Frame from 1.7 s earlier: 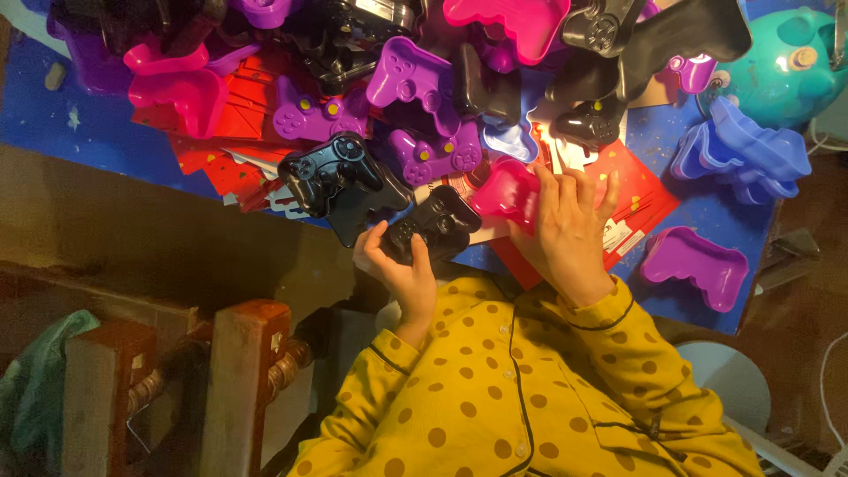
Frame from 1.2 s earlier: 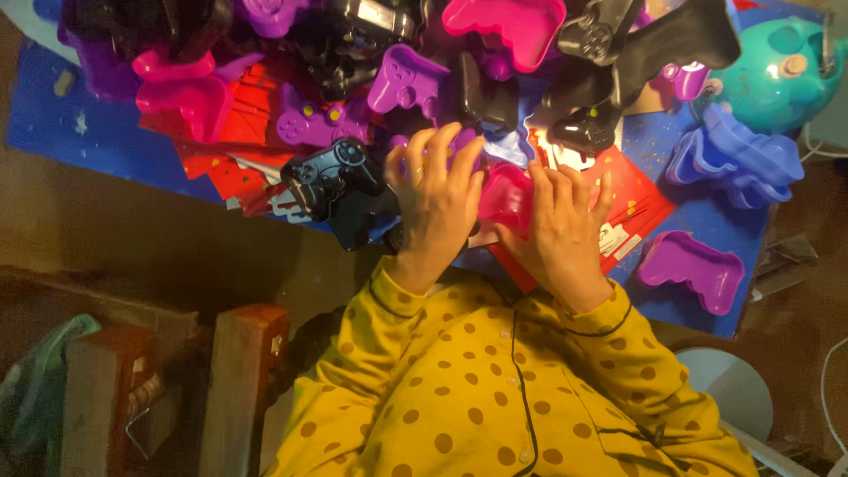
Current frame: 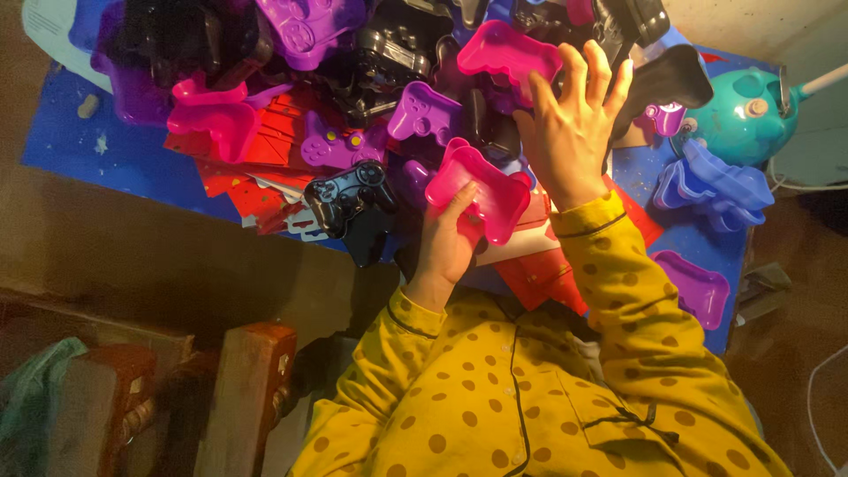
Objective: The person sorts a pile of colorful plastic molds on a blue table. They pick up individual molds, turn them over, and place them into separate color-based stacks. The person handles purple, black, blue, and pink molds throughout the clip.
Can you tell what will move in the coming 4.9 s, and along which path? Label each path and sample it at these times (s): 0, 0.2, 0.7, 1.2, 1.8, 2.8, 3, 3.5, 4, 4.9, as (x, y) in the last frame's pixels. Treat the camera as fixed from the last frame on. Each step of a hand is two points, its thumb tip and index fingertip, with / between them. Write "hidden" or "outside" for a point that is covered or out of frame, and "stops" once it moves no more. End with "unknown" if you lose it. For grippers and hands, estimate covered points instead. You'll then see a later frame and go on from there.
pink controller mold: (478, 191) (477, 187) (469, 195) (471, 201) (476, 190) (472, 213) (473, 219) (483, 224) (491, 233) (502, 236)
pink controller mold: (510, 60) (511, 57) (471, 178) (472, 191) (476, 182) (470, 203) (471, 208) (485, 214) (493, 223) (504, 227)
pink controller mold: (579, 11) (579, 11) (579, 11) (579, 11) outside (473, 176) (474, 182) (504, 204) (513, 213) (522, 219)
left hand: (468, 190)/(466, 171) (467, 187)/(466, 168) (453, 179)/(469, 177) (477, 190)/(465, 171) (480, 178)/(468, 157) (460, 178)/(485, 163) (460, 191)/(478, 168) (466, 194)/(482, 183) (472, 207)/(489, 197) (484, 212)/(504, 201)
right hand: (524, 115)/(533, 88) (531, 101)/(536, 94) (489, 221)/(492, 211) (555, 32)/(574, 14) outside (480, 222)/(493, 217) (480, 237)/(483, 220) (587, 90)/(636, 36) (604, 71)/(613, 36) (610, 67)/(625, 28)

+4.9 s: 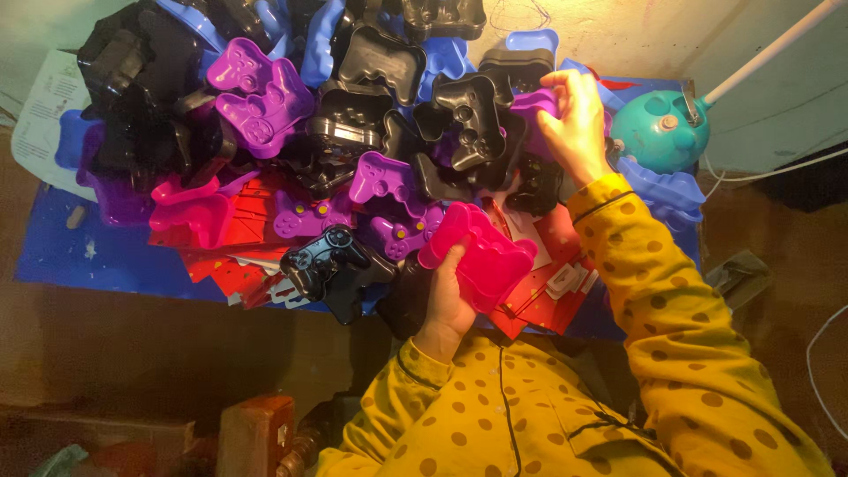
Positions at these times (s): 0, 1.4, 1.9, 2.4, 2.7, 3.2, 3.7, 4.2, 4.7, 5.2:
pink controller mold: (478, 265) (479, 293) (498, 308) (502, 312) (503, 306) (502, 290) (506, 263) (524, 242) (563, 203) (628, 161)
pink controller mold: (478, 256) (482, 285) (501, 300) (504, 304) (505, 299) (503, 282) (504, 255) (528, 235) (570, 197) (637, 155)
pink controller mold: (485, 246) (492, 278) (511, 294) (514, 298) (514, 291) (508, 275) (502, 246) (534, 228) (578, 189) (647, 148)
purple controller mold: (546, 117) (665, 259) (662, 262) (660, 264) (655, 261) (670, 256) stops
blue controller mold: (592, 82) (592, 82) (592, 82) (592, 82) (592, 82) (592, 82) (592, 82) (592, 82) (592, 82) (568, 85)
left hand: (457, 245)/(474, 232) (465, 271)/(479, 256) (489, 283)/(501, 274) (493, 287)/(505, 277) (493, 281)/(503, 268) (489, 267)/(492, 251) (493, 240)/(494, 220) (492, 186)/(512, 176) (494, 137)/(509, 130) (576, 117)/(599, 75)
right hand: (539, 101)/(542, 68) (684, 240)/(673, 228) (673, 245)/(658, 243) (682, 238)/(663, 238) (689, 236)/(684, 227) (601, 193)/(589, 191) (528, 232)/(530, 199) (528, 249)/(539, 185) (566, 207)/(558, 171) (627, 167)/(615, 140)

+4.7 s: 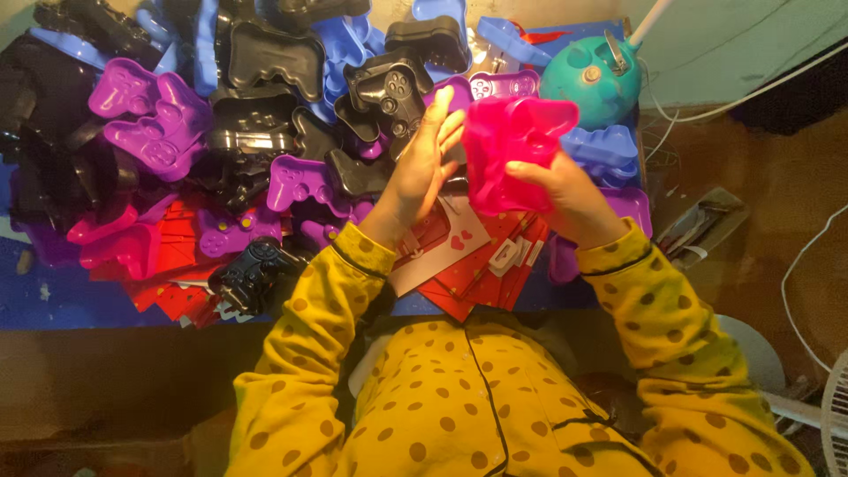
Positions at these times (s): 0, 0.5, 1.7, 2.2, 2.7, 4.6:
pink controller mold: (511, 163) (572, 107) (521, 36) (523, 40) stops
pink controller mold: (517, 155) (580, 99) (517, 26) (521, 30) (530, 32) (530, 32)
pink controller mold: (523, 146) (589, 90) (513, 14) (519, 18) (531, 23) (531, 23)
blue controller mold: (513, 41) (499, 32) (484, 129) (479, 137) (467, 177) (448, 235)
left hand: (431, 103)/(451, 92) (519, 67)/(535, 15) (482, 171)/(481, 166) (479, 178)/(479, 173) (470, 232)/(473, 221) outside
right hand: (512, 167)/(503, 129) (570, 114)/(558, 86) (505, 36)/outside (504, 17)/(490, 9) (509, 51)/(511, 12) (472, 261)/(467, 239)

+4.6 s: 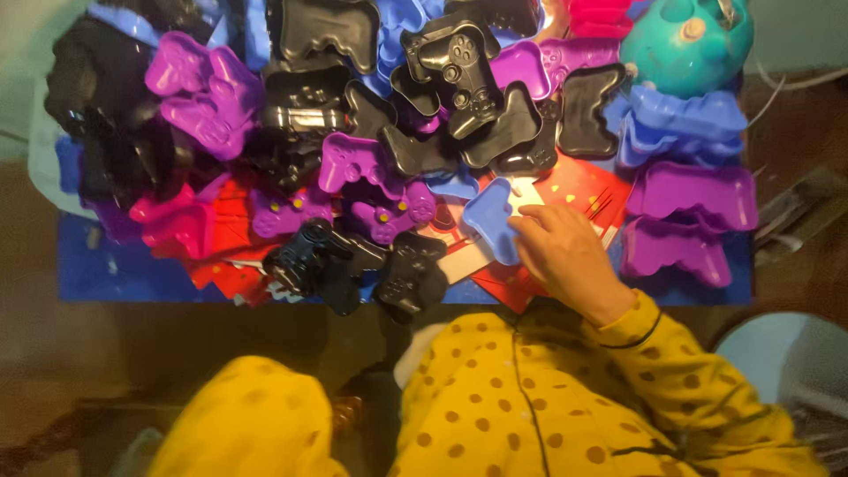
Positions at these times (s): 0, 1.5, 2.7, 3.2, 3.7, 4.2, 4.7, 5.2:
blue controller mold: (494, 220) (683, 112) (703, 85) stops
plain black controller mold: (590, 111) (590, 111) (586, 100) (590, 82) (464, 56) (499, 104) (508, 149) (506, 197)
left hand: outside (694, 196)/(730, 142) (625, 240)/(608, 191) (496, 148)/(474, 113) (464, 125)/(430, 83) (488, 110)/(443, 79) (519, 163)/(529, 148) (491, 193)/(480, 135)
right hand: (518, 248)/(514, 225) (734, 81)/(719, 90) (560, 152)/(572, 151) (555, 128)/(571, 126) (481, 132)/(490, 125) (489, 79)/(488, 26) (527, 146)/(499, 69) (544, 155)/(541, 138)

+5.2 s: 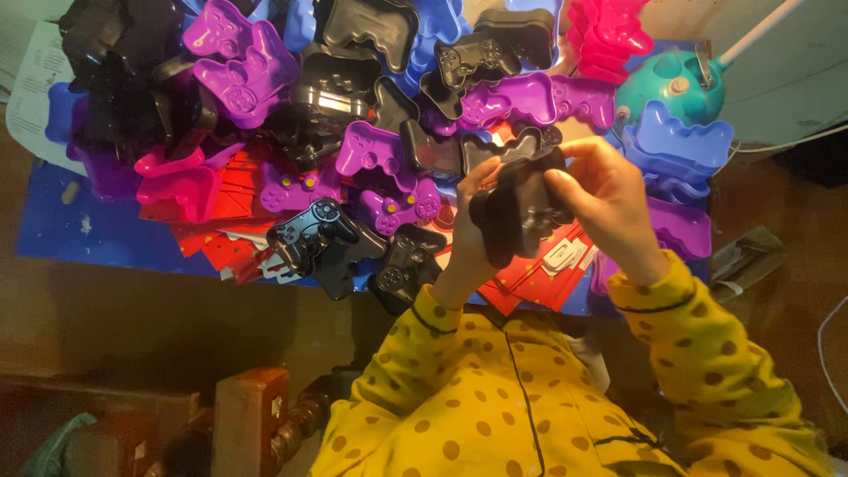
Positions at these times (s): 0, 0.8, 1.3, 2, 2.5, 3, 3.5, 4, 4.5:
plain black controller mold: (519, 205) (459, 209) (459, 209) (453, 224) (456, 249) (448, 258) (436, 259) (457, 272) (464, 270)
black controller mold with button details: (477, 61) (477, 61) (464, 71) (452, 209) (457, 239) (447, 246) (436, 249) (444, 255) (442, 257)
plain black controller mold: (510, 146) (510, 146) (510, 146) (510, 146) (492, 159) (542, 189) (542, 221) (471, 278) (484, 269)
left hand: (507, 200)/(496, 151) (461, 218)/(462, 174) (467, 221)/(458, 171) (452, 228)/(466, 218) (460, 252)/(464, 238) (449, 260)/(464, 248) (434, 267)/(449, 270) (451, 278)/(481, 264) (469, 281)/(484, 262)
right hand: (554, 175)/(553, 160) (512, 116)/(516, 100) (488, 79)/(487, 72) (513, 193)/(514, 181) (507, 191)/(497, 132) (540, 229)/(551, 179) (537, 257)/(526, 216) (512, 295)/(479, 276) (493, 274)/(485, 233)

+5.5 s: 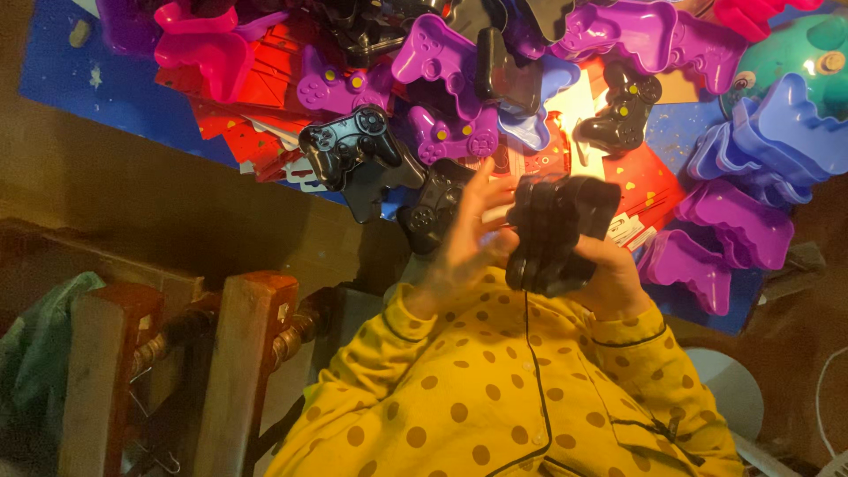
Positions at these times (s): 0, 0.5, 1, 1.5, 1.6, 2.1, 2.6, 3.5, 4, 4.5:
black controller mold with button details: (435, 208) (452, 202) (455, 201) (455, 201) (453, 205) (439, 204) stops
plain black controller mold: (543, 236) (539, 189) (537, 192) (512, 188) (509, 184) (519, 156) stops
black controller mold with button details: (556, 236) (541, 186) (541, 190) (517, 190) (515, 194) (540, 187) (571, 179) (580, 181) stops
plain black controller mold: (579, 232) (551, 184) (544, 190) (520, 192) (518, 194) (551, 191) (618, 190) (577, 209) (652, 192) (555, 184)
left hand: (511, 237)/(491, 164) (470, 235)/(438, 180) (479, 231)/(444, 180) (476, 239)/(439, 186) (481, 243)/(455, 191) (522, 217)/(531, 167) (540, 222)/(529, 176) (520, 224)/(554, 207) (452, 178)/(512, 214) (446, 186)/(493, 210)
right hand: (579, 233)/(528, 208) (556, 200)/(588, 136) (541, 197)/(570, 141) (515, 214)/(558, 154) (516, 213)/(558, 158) (564, 197)/(603, 159) (639, 191)/(655, 186) (561, 221)/(600, 185) (640, 210)/(648, 179) (548, 199)/(597, 161)

